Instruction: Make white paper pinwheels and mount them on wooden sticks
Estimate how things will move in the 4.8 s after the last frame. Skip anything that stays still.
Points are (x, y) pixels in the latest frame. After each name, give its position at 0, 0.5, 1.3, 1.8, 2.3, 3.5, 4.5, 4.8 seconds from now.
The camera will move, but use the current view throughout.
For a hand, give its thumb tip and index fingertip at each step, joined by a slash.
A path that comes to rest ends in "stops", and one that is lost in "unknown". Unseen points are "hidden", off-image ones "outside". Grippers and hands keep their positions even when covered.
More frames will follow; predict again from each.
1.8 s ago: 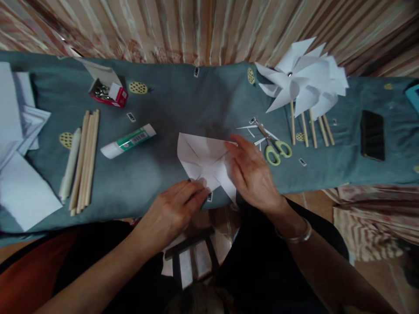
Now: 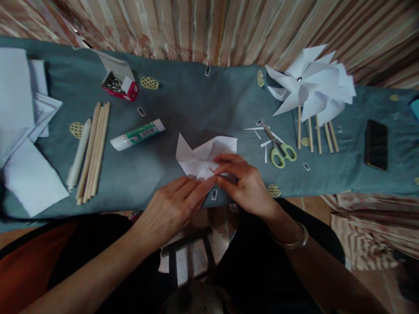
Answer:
left hand: (202, 198)/(216, 182) (203, 197)/(210, 189) (204, 197)/(210, 189) (202, 201)/(212, 190) (201, 201)/(211, 191) (204, 196)/(213, 188) (204, 196)/(212, 190) (205, 195)/(209, 190)
right hand: (216, 177)/(213, 178) (214, 175)/(215, 179) (216, 175)/(214, 176) (219, 171)/(213, 168) (217, 168)/(212, 172) (220, 176)/(205, 171) (213, 176)/(201, 172) (211, 173)/(203, 171)

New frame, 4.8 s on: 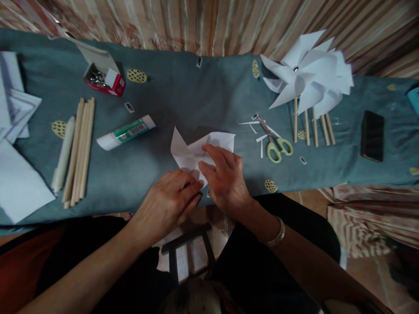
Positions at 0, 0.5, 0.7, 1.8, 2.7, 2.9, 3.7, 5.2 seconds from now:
left hand: (199, 194)/(204, 188) (200, 195)/(203, 189) (200, 193)/(199, 193) (205, 191)/(209, 178) (203, 191)/(203, 190) (203, 190)/(203, 189) (201, 196)/(210, 187) (204, 196)/(207, 188)
right hand: (206, 171)/(198, 169) (206, 171)/(199, 167) (198, 170)/(196, 172) (233, 161)/(230, 151) (243, 174)/(227, 174) (238, 173)/(227, 172) (212, 166)/(208, 168) (215, 166)/(207, 163)

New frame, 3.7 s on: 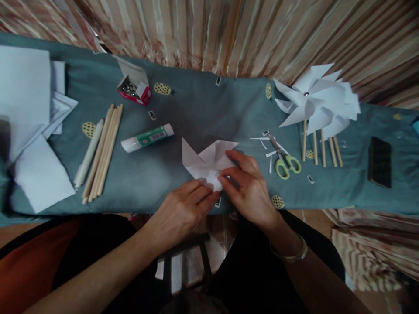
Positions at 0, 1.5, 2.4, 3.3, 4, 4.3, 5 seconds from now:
white folded paper pinwheel: (211, 166) (210, 166) (209, 166) (209, 165) (204, 172) (209, 165) (212, 165)
left hand: (211, 204)/(220, 196) (214, 205)/(217, 197) (214, 205)/(217, 201) (213, 204)/(217, 200) (193, 186)/(200, 182) (204, 182)/(209, 175) (207, 183)/(210, 176)
right hand: (224, 176)/(219, 178) (226, 177)/(219, 172) (220, 181)/(212, 175) (219, 182)/(210, 174) (221, 184)/(206, 175) (220, 179)/(207, 171) (223, 181)/(208, 170)

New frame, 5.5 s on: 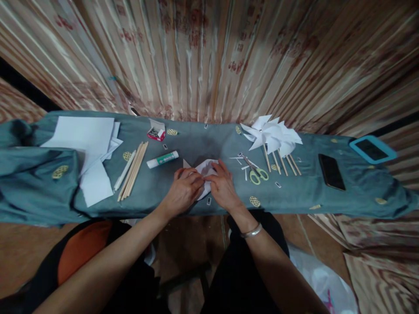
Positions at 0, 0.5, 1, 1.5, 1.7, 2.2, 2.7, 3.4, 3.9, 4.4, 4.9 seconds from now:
white folded paper pinwheel: (204, 174) (203, 176) (202, 176) (203, 177) (202, 177) (200, 179) (200, 175) (192, 175) (191, 177) (188, 175) (195, 180)
left hand: (202, 187)/(205, 183) (203, 187)/(206, 184) (202, 187)/(205, 185) (203, 187)/(206, 185) (203, 187)/(205, 186) (187, 174)/(187, 165) (183, 176)/(184, 173) (201, 179)/(196, 174) (198, 181)/(194, 175) (194, 178)/(191, 172) (197, 183)/(193, 177)
right hand: (214, 183)/(202, 179) (211, 183)/(202, 179) (211, 182)/(201, 179) (213, 183)/(202, 180) (212, 185)/(202, 181) (210, 191)/(202, 182) (211, 184)/(201, 180) (193, 202)/(194, 178) (194, 201)/(194, 180) (194, 198)/(197, 174) (201, 184)/(206, 167)

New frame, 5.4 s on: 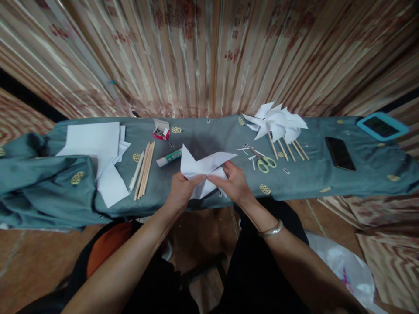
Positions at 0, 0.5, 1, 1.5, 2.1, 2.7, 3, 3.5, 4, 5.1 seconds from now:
white folded paper pinwheel: (206, 174) (207, 173) (204, 177) (206, 173) (211, 173) (207, 173) (197, 171) (193, 172) (202, 166) (235, 161)
left hand: (209, 176)/(204, 171) (210, 176)/(204, 172) (206, 181)/(201, 176) (210, 176)/(204, 172) (216, 178)/(207, 171) (211, 177)/(203, 171) (201, 175)/(195, 169) (194, 177)/(191, 173) (203, 171)/(198, 167) (238, 165)/(232, 162)
right hand: (207, 177)/(211, 165) (208, 177)/(211, 165) (206, 180)/(209, 169) (210, 177)/(212, 166) (218, 179)/(218, 166) (212, 181)/(212, 165) (202, 178)/(203, 163) (196, 178)/(198, 166) (206, 171)/(207, 162) (238, 166)/(237, 157)

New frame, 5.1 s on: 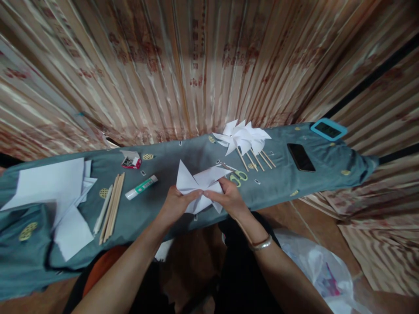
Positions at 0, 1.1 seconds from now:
white folded paper pinwheel: (202, 188) (151, 166)
left hand: (204, 191)/(200, 188) (154, 167)/(151, 164)
right hand: (204, 193)/(205, 181) (190, 187)/(191, 184)

